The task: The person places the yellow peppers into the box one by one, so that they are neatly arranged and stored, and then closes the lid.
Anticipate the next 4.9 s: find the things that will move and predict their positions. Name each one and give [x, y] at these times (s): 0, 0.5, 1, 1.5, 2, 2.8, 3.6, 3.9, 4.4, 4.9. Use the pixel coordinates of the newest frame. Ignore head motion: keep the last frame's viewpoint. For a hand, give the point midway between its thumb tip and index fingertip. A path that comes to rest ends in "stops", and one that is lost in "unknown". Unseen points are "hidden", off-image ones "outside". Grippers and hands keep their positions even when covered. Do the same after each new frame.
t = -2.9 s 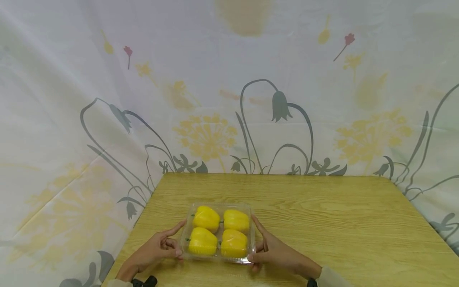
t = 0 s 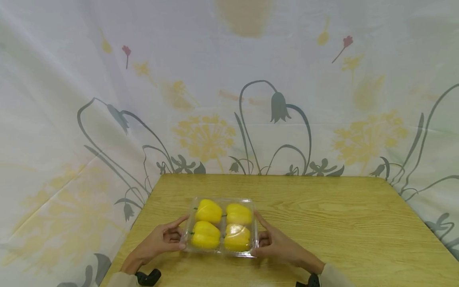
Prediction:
clear plastic box of yellow peppers: [222, 226] [235, 214] [241, 210] stops
left hand: [189, 227] [203, 215] [211, 211] [211, 211] [194, 200] [183, 194] stops
right hand: [256, 227] [267, 214] [272, 211] [271, 211] [295, 199] [322, 189] [325, 194] stops

